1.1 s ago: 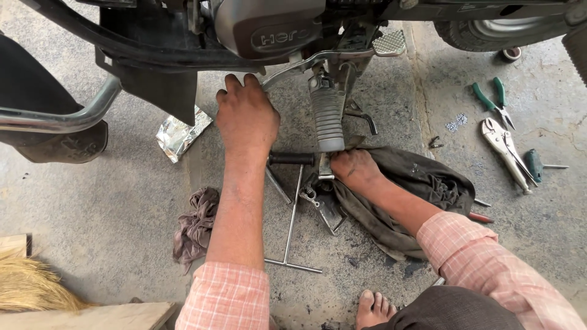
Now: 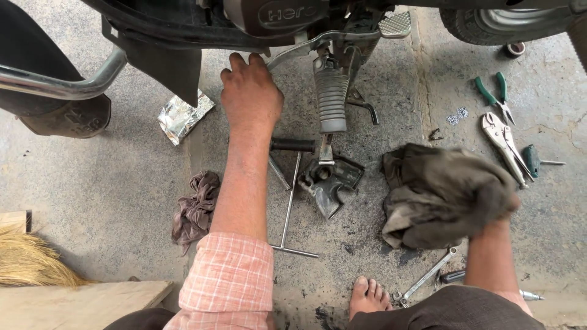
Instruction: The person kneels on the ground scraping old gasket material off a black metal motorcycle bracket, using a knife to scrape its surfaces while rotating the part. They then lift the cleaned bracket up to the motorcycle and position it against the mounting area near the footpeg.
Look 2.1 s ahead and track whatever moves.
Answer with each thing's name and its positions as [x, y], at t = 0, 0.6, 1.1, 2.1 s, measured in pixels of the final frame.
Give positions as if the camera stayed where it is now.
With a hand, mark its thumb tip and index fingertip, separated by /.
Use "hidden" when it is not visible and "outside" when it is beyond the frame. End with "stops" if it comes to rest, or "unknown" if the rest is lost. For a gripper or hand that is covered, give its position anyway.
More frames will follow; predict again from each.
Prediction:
dark grey-brown rag: [442, 194] [419, 194] [422, 199] [548, 229]
left hand: [258, 86]/[253, 68] [263, 79]/[254, 65] [269, 77]/[259, 61] [270, 80]/[262, 61]
right hand: [433, 196]/[432, 187] [417, 191]/[442, 170] [425, 203]/[442, 193] [543, 241]/[557, 223]

